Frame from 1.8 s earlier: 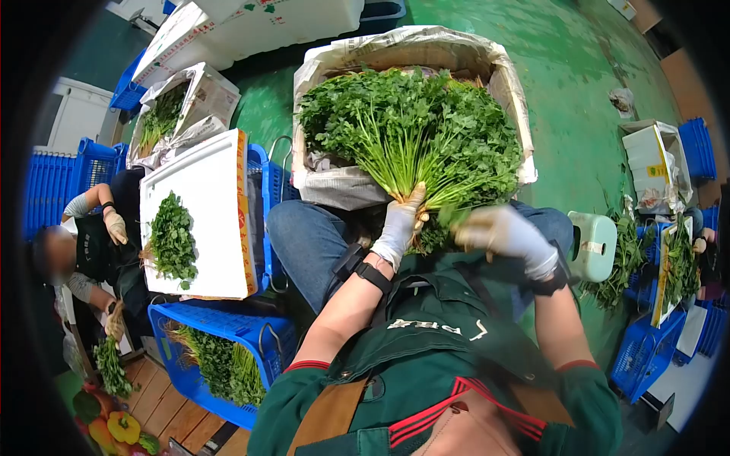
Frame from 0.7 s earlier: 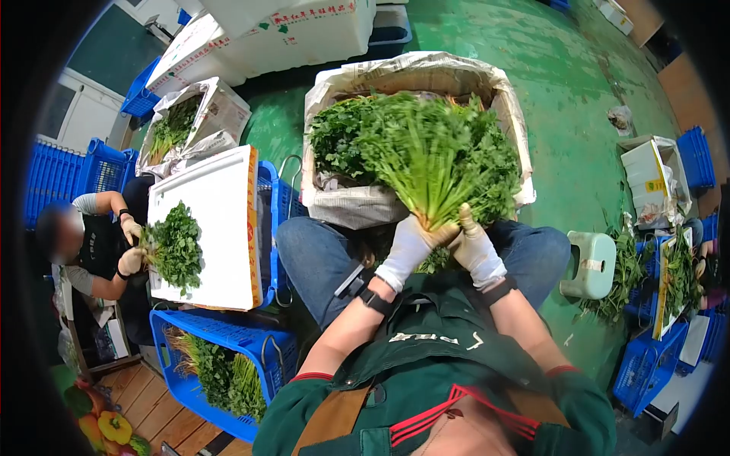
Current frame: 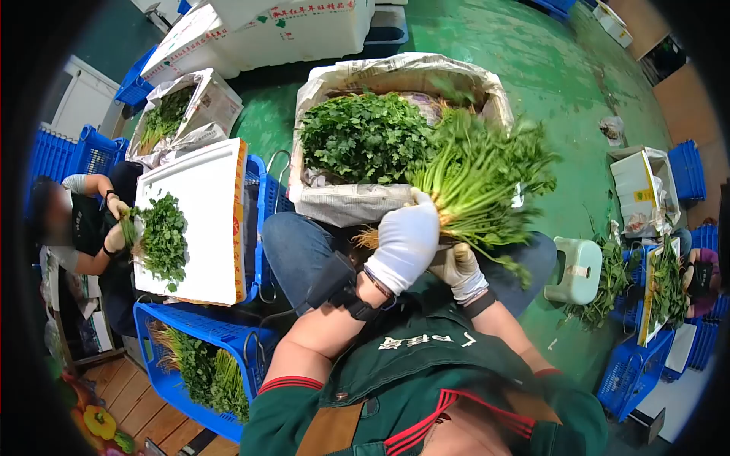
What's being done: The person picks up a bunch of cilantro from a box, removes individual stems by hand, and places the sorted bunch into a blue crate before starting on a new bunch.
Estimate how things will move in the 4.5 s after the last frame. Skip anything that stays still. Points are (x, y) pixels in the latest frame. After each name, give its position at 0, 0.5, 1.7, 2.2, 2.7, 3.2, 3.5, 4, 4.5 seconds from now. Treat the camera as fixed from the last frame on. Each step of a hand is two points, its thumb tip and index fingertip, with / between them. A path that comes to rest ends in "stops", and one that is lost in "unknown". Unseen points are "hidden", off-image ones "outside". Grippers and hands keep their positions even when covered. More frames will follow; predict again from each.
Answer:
bunch of cilantro with roots: (470, 185) (476, 204) (160, 370) (137, 434) (160, 415) (153, 413) (160, 430) (189, 450) outside
left hand: (419, 224)/(412, 191) (418, 224)/(416, 188) (282, 275)/(226, 261) (208, 360)/(176, 361) (235, 358)/(238, 372) (214, 371)/(197, 366) (194, 380)/(174, 378) (202, 397)/(140, 383) (175, 401)/(137, 359)
right hand: (466, 246)/(423, 211) (486, 244)/(425, 194) (269, 314)/(243, 247) (176, 345)/(171, 330) (194, 385)/(199, 372) (191, 341)/(194, 341) (215, 357)/(208, 349) (193, 252)/(195, 262) (148, 330)/(165, 322)

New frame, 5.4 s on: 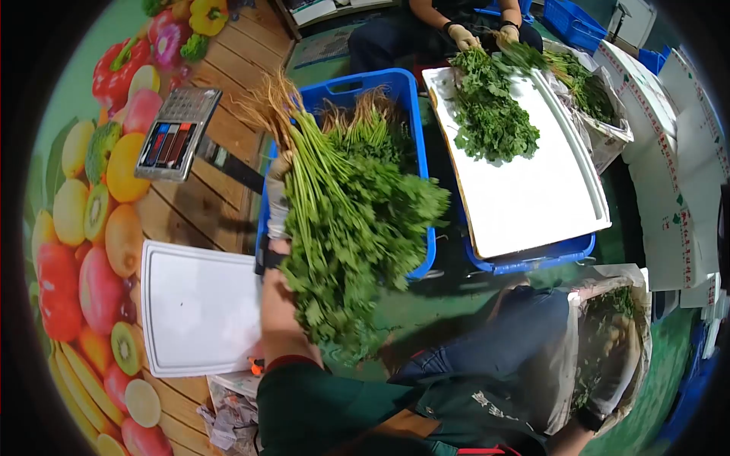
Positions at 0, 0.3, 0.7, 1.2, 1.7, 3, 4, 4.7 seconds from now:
bunch of cilantro with roots: (336, 211) (382, 144) (359, 150) (394, 165) (381, 171) stops
bunch of cilantro with roots: hidden hidden hidden (590, 395) (590, 395) (601, 401) (597, 426) (604, 421)
left hand: (291, 157)/(317, 142) (373, 106)/(344, 99) (393, 146)/(383, 131) (407, 128)/(392, 121) (627, 351)/(638, 341) (621, 397)/(624, 394) (590, 447)/(619, 432) (606, 422)/(599, 429)
right hand: (633, 323)/(621, 317) (623, 334)/(612, 331) (610, 343)/(600, 341) (609, 407)/(605, 403) (632, 408)/(628, 409) (625, 396)/(622, 391) (607, 444)/(612, 440) (586, 428)/(595, 425)

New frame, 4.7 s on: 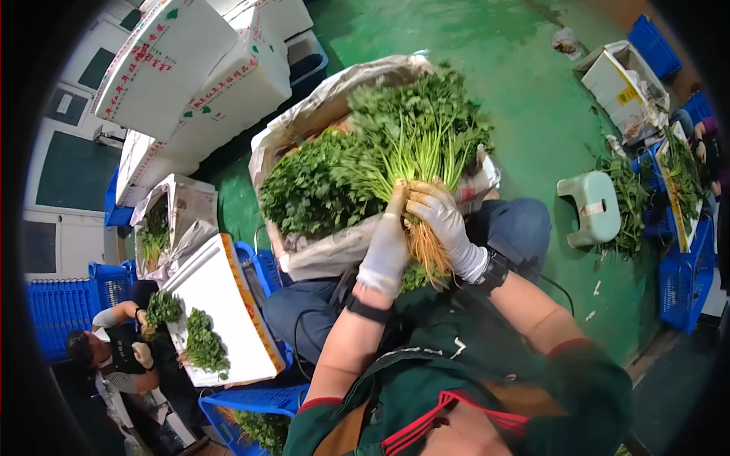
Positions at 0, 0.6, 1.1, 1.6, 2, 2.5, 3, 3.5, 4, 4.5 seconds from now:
bunch of cilantro with roots: (420, 154) (423, 195) (420, 202) (417, 202) (418, 205) (419, 207) (419, 200) (422, 203) (419, 199) (424, 206)
left hand: (398, 188)/(420, 186) (428, 228)/(435, 222) (420, 242)/(429, 240) (416, 246)/(424, 243) (419, 246)/(434, 245) (417, 240)/(431, 237) (417, 241)/(432, 241) (430, 244)/(431, 247) (420, 239)/(438, 241) (432, 239)/(437, 242)
right hand: (417, 220)/(408, 207) (442, 217)/(447, 219) (429, 216)/(430, 218) (416, 218)/(418, 216) (421, 227)/(420, 227) (424, 297)/(425, 287) (436, 223)/(443, 226) (436, 230)/(454, 223) (455, 273)/(463, 263) (438, 252)/(443, 253)

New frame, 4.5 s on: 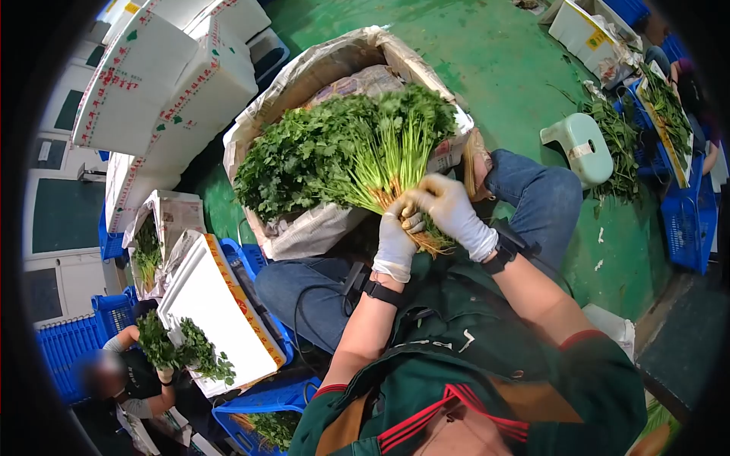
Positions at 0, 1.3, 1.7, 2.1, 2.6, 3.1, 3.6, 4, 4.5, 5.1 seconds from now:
bunch of cilantro with roots: (394, 160) (386, 167) (386, 171) (383, 168) (377, 170) stops
left hand: (406, 190)/(413, 192) (398, 197)/(407, 201) (398, 201)/(410, 201) (387, 199)/(402, 198) (388, 196)/(397, 195) (388, 197)/(404, 194) (388, 196)/(406, 190) (389, 196)/(404, 193) stops
right hand: (412, 197)/(419, 200) (443, 241)/(453, 232) (412, 193)/(406, 177) (397, 194)/(385, 173) (400, 229)/(404, 222) (393, 164)/(392, 153) (412, 163)/(408, 164) (393, 186)/(406, 176) (455, 231)/(460, 223) (403, 209)/(413, 204)

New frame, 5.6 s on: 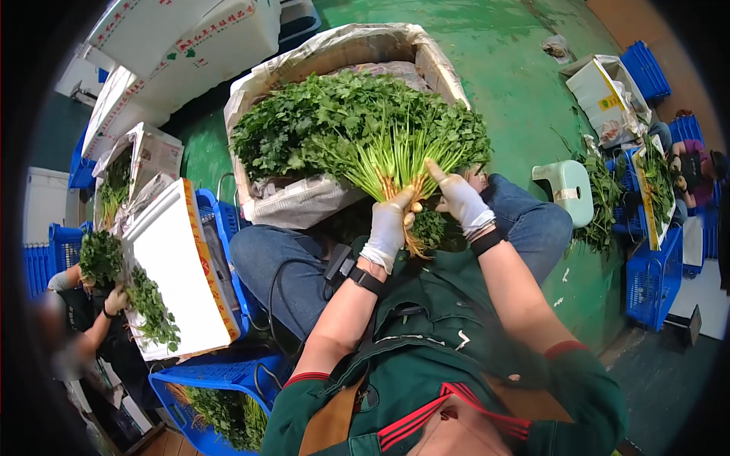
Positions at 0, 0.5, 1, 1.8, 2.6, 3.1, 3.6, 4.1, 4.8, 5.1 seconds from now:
bunch of cilantro with roots: (399, 154) (397, 153) (392, 151) (390, 154) (394, 152) (391, 153) (391, 155) (384, 153) (393, 152) (391, 151)
right hand: (426, 166)/(427, 181) (429, 171)/(423, 169) (428, 164)/(418, 165) (416, 172)/(428, 174) (421, 165)/(432, 150) (423, 147)/(434, 135) (432, 128)/(432, 128) (399, 136)/(421, 127) (428, 169)/(419, 167) (430, 194)/(421, 195)

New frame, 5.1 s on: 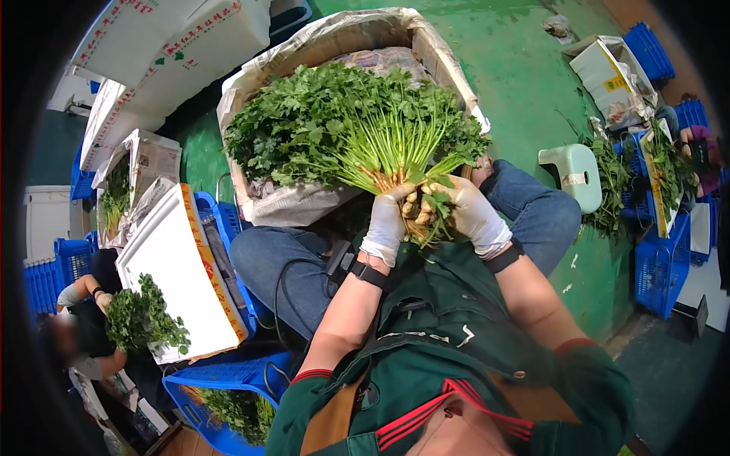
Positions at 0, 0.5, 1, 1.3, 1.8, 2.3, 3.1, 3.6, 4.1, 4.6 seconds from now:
left hand: (410, 183)/(417, 184) (407, 185)/(410, 187) (408, 186)/(410, 189) (408, 184)/(411, 185) (407, 187)/(408, 188) (401, 179)/(403, 183) (399, 184)/(404, 186) (389, 177)/(399, 182) (378, 173)/(398, 179) (371, 174)/(395, 184)
right hand: (431, 190)/(421, 190) (426, 172)/(424, 152) (418, 136)/(420, 143) (421, 165)/(422, 170) (419, 138)/(413, 126) (418, 174)/(421, 171) (413, 167)/(409, 144) (406, 151)/(403, 137) (409, 151)/(410, 157) (378, 174)/(401, 179)

